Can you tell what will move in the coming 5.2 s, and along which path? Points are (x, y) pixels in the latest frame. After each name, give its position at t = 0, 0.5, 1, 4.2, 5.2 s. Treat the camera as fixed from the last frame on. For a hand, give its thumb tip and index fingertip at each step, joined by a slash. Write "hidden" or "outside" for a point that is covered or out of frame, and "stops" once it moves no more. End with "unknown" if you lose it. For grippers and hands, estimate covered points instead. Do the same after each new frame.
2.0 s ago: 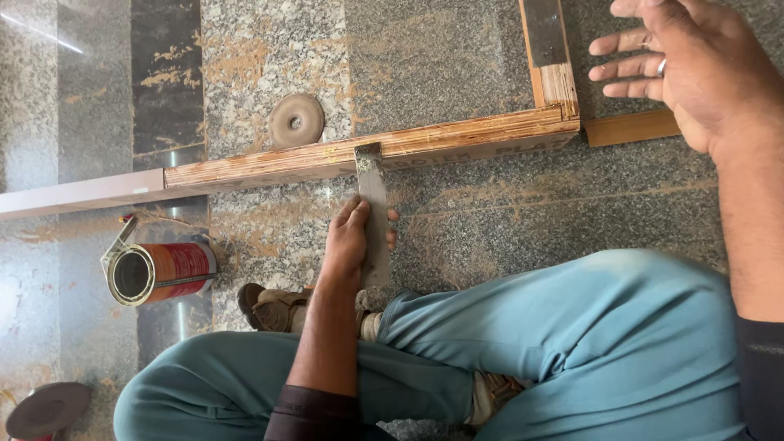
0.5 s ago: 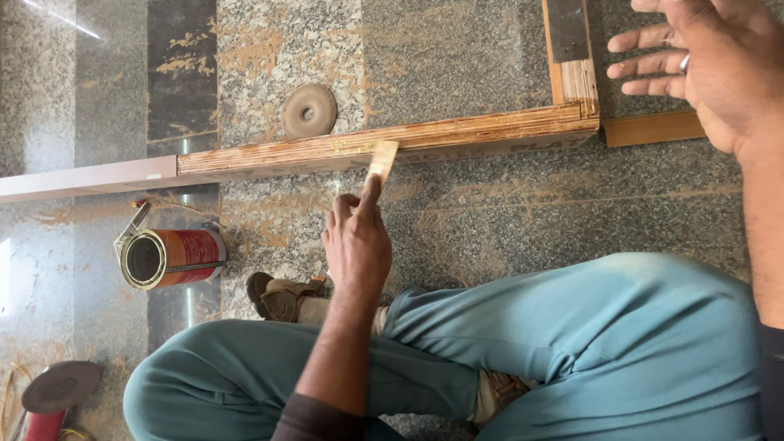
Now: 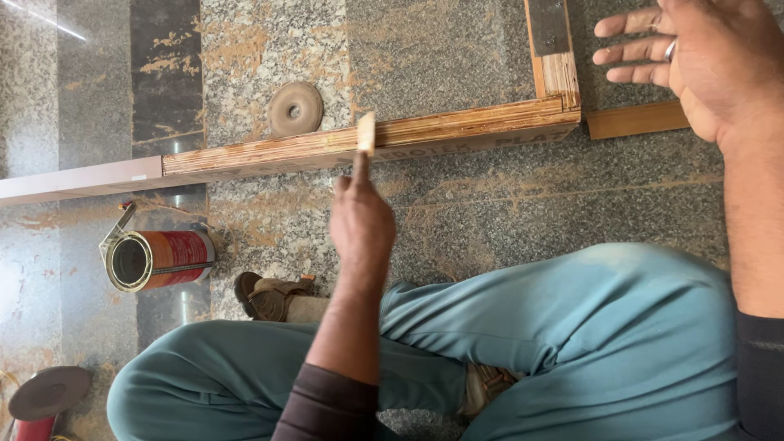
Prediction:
flat rectangular glue spreader strip: (364, 157) (551, 143) (566, 130) (113, 332) (161, 193)
left hand: (362, 190)/(357, 158) (528, 191)/(546, 137) (525, 174)/(548, 125) (97, 331)/(120, 314) (166, 209)/(162, 185)
right hand: outside outside outside (331, 189)/(334, 192) (281, 227)/(279, 223)

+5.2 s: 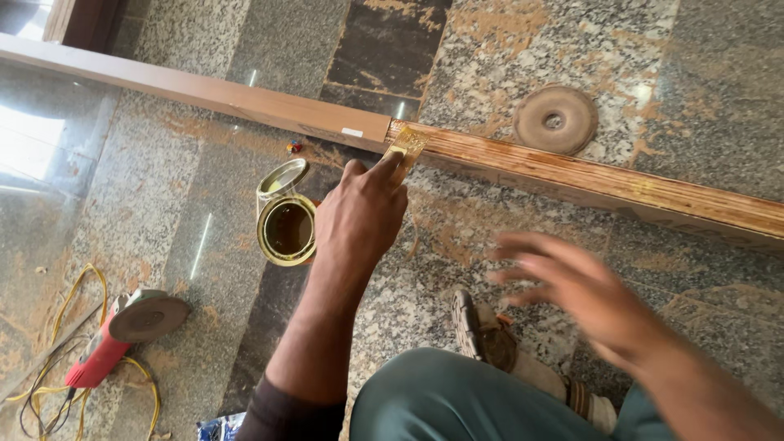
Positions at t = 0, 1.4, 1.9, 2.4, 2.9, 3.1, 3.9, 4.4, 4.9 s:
flat rectangular glue spreader strip: (392, 169) (399, 213) (381, 163) (427, 157) (380, 149) (384, 145) (389, 151) (431, 162) (413, 151)
left hand: (395, 191)/(392, 159) (395, 191)/(402, 174) (376, 181)/(372, 155) (412, 178)/(412, 148) (376, 179)/(369, 150) (376, 172)/(371, 148) (384, 177)/(381, 147) (432, 189)/(429, 155) (411, 180)/(404, 150)
right hand: (536, 267)/(509, 251) (642, 337)/(626, 341) (640, 336)/(623, 340) (635, 340)/(620, 345) (639, 339)/(623, 344) (638, 339)/(624, 344) (633, 338)/(619, 344) (634, 339)/(620, 342) (635, 333)/(616, 335)

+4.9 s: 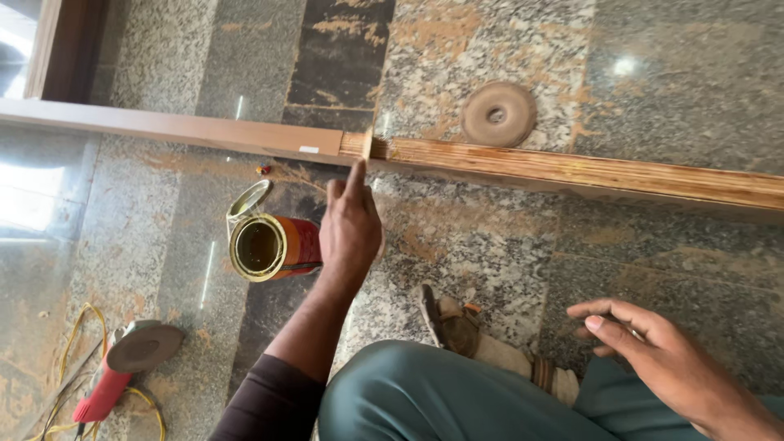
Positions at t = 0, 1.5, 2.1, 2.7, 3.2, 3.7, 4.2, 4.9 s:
flat rectangular glue spreader strip: (365, 162) (433, 160) (436, 182) (407, 183) (469, 191) (446, 180) (567, 186) (543, 191)
left hand: (365, 189)/(357, 162) (426, 180)/(424, 155) (446, 211)/(427, 172) (414, 205)/(400, 175) (475, 215)/(462, 182) (449, 207)/(443, 173) (574, 210)/(566, 172) (543, 222)/(528, 187)
right hand: (589, 313)/(576, 318) (605, 322)/(584, 317) (700, 382)/(659, 354) (703, 397)/(662, 359) (703, 398)/(666, 355) (726, 422)/(681, 362) (732, 419)/(685, 360) outside/(734, 370)

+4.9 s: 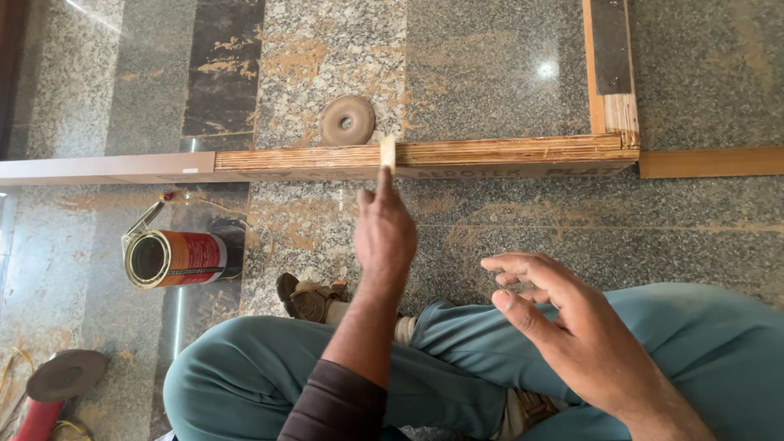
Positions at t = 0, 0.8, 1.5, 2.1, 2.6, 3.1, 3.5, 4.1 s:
flat rectangular glue spreader strip: (387, 169) (505, 157) (564, 138) (503, 157) (601, 138) (643, 161) (619, 158) (635, 160)
left hand: (390, 193)/(378, 168) (512, 185)/(503, 149) (557, 150)/(547, 117) (514, 185)/(496, 156) (614, 180)/(604, 144) (620, 181)/(618, 146) (609, 189)/(609, 148) (616, 185)/(622, 152)
right hand: (499, 296)/(486, 267) (580, 271)/(546, 249) (590, 273)/(551, 247) (600, 277)/(558, 249) (624, 266)/(577, 241) (610, 266)/(566, 240) (601, 265)/(561, 241) (593, 266)/(557, 243)

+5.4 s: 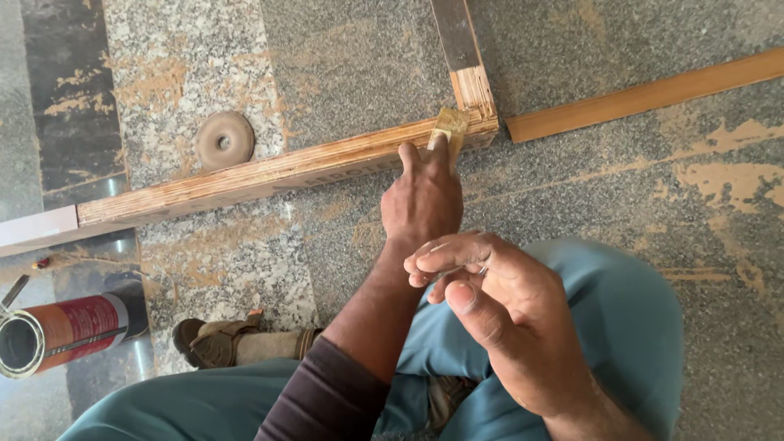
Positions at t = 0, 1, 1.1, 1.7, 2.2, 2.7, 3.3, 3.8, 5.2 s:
flat rectangular glue spreader strip: (445, 149) (384, 182) (344, 193) (349, 239) outside (64, 372) (32, 390) (106, 289) (322, 275)
round tin can lid: (13, 293) (13, 293) (13, 293) (13, 293) (13, 293) (13, 293) (13, 293) (13, 293) (30, 342)
left hand: (439, 171)/(429, 132) (388, 214)/(375, 173) (345, 222)/(334, 186) (338, 268)/(335, 224) outside (56, 361)/(29, 369) (47, 399)/outside (69, 358)/outside (59, 364)/(48, 355)
right hand: (456, 287)/(426, 267) (463, 289)/(434, 264) (461, 289)/(433, 264) (436, 286)/(422, 268) (503, 238)/(479, 227) (483, 236)/(476, 223) (437, 246)/(433, 233) (79, 309)/(88, 308) (299, 281)/(301, 283)

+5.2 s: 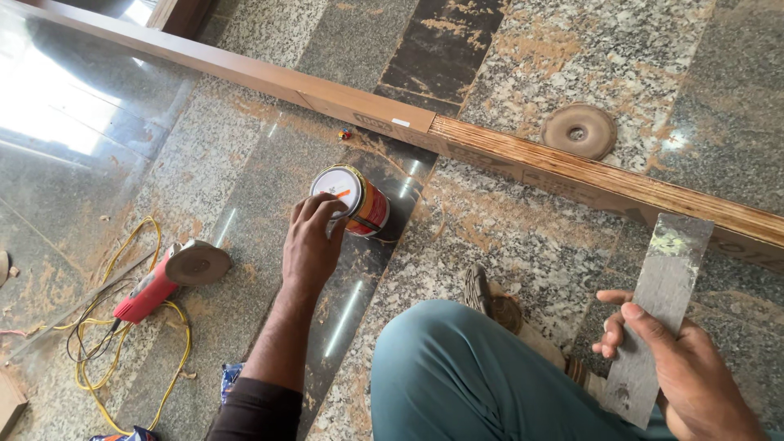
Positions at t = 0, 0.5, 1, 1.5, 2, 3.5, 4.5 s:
flat rectangular glue spreader strip: (655, 318) (656, 315) (676, 316) (607, 217) (325, 210) (330, 246) hidden
left hand: (345, 224)/(342, 211) (361, 125)/(356, 146) (326, 95)/(323, 95) (491, 289)/(474, 205) (340, 253)/(305, 222) (414, 135)/(428, 107) (423, 112)/(418, 104)
right hand: (634, 309)/(607, 304) (632, 300)/(616, 298) (652, 308)/(632, 303) (617, 222)/(559, 206) (502, 275)/(486, 242) (618, 374)/(620, 353) (600, 377)/(599, 354)

